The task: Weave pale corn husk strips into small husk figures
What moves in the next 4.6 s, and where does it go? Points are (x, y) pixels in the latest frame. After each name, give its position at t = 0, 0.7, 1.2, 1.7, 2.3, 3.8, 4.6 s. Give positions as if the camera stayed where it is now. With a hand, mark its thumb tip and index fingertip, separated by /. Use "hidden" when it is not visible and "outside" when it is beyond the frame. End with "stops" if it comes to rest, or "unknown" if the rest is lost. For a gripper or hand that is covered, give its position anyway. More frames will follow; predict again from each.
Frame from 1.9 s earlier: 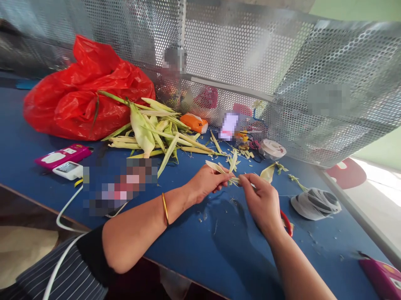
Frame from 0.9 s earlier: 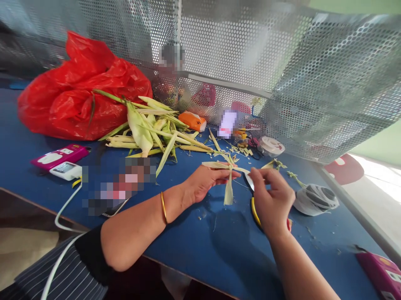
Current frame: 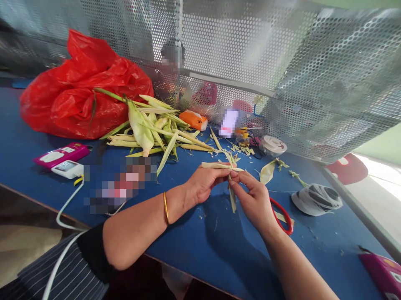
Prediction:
small woven corn husk figure: (231, 170) (224, 169) (232, 184) (238, 189) (226, 171) (224, 168) (234, 187)
left hand: (237, 172)/(236, 167) (233, 170)/(232, 177) (240, 191)/(232, 200) (247, 189)/(241, 198) (234, 169)/(229, 177) (235, 167)/(230, 176) (242, 190)/(239, 198)
right hand: (230, 180)/(229, 189) (235, 178)/(234, 187) (232, 178)/(232, 182) (246, 171)/(241, 171) (231, 177)/(231, 187) (234, 179)/(231, 186) (239, 174)/(234, 174)

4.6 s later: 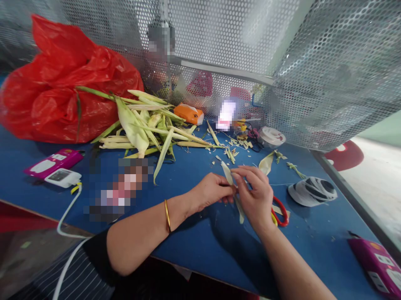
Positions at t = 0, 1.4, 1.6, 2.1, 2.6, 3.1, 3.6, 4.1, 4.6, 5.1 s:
small woven corn husk figure: (232, 187) (228, 172) (228, 172) (230, 173) (226, 169) (231, 165) (239, 166) (222, 168) (231, 169) (225, 165)
left hand: (240, 190)/(238, 198) (233, 168)/(233, 173) (233, 169)/(235, 172) (231, 168)/(236, 173) (231, 168)/(234, 170) (235, 169)/(245, 169) (232, 163)/(243, 165) (232, 163)/(227, 166) (230, 173)/(235, 166) (228, 165)/(228, 161)
right hand: (237, 174)/(232, 174) (237, 177)/(234, 179) (237, 176)/(233, 177) (234, 176)/(226, 174) (241, 172)/(238, 174) (233, 172)/(228, 175) (243, 168)/(243, 178) (225, 183)/(224, 185) (243, 173)/(238, 175) (232, 180)/(229, 184)

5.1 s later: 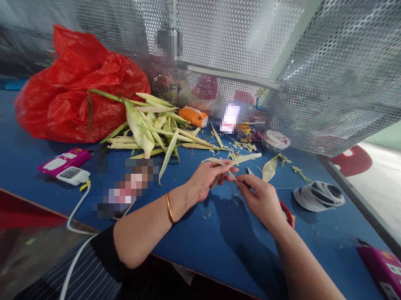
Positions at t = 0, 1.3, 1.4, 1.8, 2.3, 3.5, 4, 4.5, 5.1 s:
small woven corn husk figure: (229, 166) (225, 169) (224, 169) (223, 168) (228, 173) (234, 177) (237, 177) (231, 175) (225, 175)
left hand: (232, 166)/(233, 163) (229, 162)/(234, 164) (228, 163)/(233, 163) (227, 162)/(232, 162) (235, 172)/(240, 173) (234, 171)/(234, 172) (235, 175)/(238, 171) (234, 170)/(235, 169) (232, 167)/(230, 172)
right hand: (236, 181)/(233, 186) (229, 186)/(224, 181) (230, 186)/(224, 182) (232, 185)/(227, 180) (224, 191)/(212, 185) (240, 175)/(239, 179) (240, 177)/(240, 177) (238, 175)/(240, 179) (234, 189)/(220, 180)

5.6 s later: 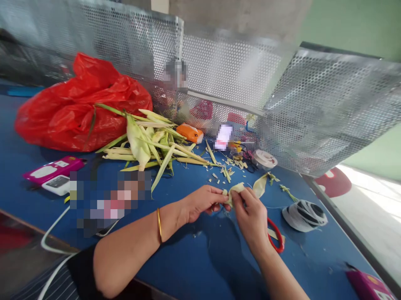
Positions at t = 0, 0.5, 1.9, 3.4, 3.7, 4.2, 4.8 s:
small woven corn husk figure: (229, 196) (232, 196) (228, 191) (227, 194) (229, 195) (231, 205) (234, 207)
left hand: (235, 199)/(231, 205) (234, 200)/(230, 198) (229, 192)/(228, 191) (226, 195)/(228, 192) (228, 198)/(229, 194) (228, 210)/(224, 216) (236, 212)/(234, 216)
right hand: (234, 191)/(236, 205) (235, 191)/(241, 207) (242, 188)/(240, 189) (232, 193)/(229, 197) (233, 190)/(232, 189) (234, 192)/(233, 200) (245, 185)/(241, 193)

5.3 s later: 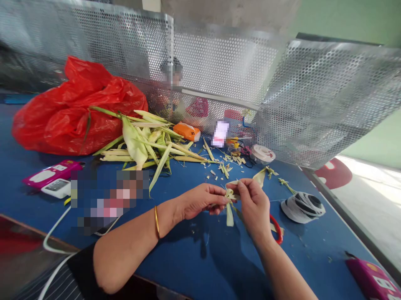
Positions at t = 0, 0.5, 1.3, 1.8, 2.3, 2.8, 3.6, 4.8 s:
small woven corn husk figure: (230, 198) (226, 201) (226, 195) (218, 181) (217, 181) (218, 181) (220, 186) (224, 195)
left hand: (235, 202)/(230, 205) (234, 197)/(226, 203) (229, 203)/(230, 207) (226, 186)/(226, 184) (226, 184)/(222, 183) (220, 185)/(223, 182) (229, 186)/(222, 192) (232, 192)/(233, 200)
right hand: (239, 181)/(236, 186) (231, 184)/(229, 189) (230, 185)/(234, 196) (220, 193)/(220, 197) (221, 196)/(225, 209) (229, 186)/(234, 184) (227, 191)/(226, 196) (240, 177)/(239, 180)

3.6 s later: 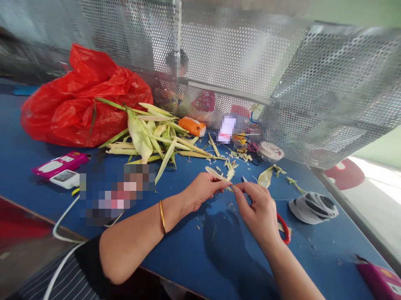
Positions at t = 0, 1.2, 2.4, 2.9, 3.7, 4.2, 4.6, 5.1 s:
small woven corn husk figure: (228, 182) (232, 191) (234, 198) (231, 186) (225, 176) (225, 177) (227, 179) (231, 193)
left hand: (238, 182)/(229, 189) (240, 189)/(240, 197) (239, 196)/(239, 200) (237, 186)/(237, 187) (231, 179)/(227, 174) (239, 182)/(232, 186) (238, 181)/(230, 187) (242, 186)/(234, 201)
right hand: (235, 187)/(234, 193) (249, 173)/(246, 177) (237, 181)/(237, 188) (247, 177)/(242, 178) (230, 184)/(230, 194) (231, 185)/(229, 194) (234, 186)/(235, 198) (243, 181)/(237, 183)

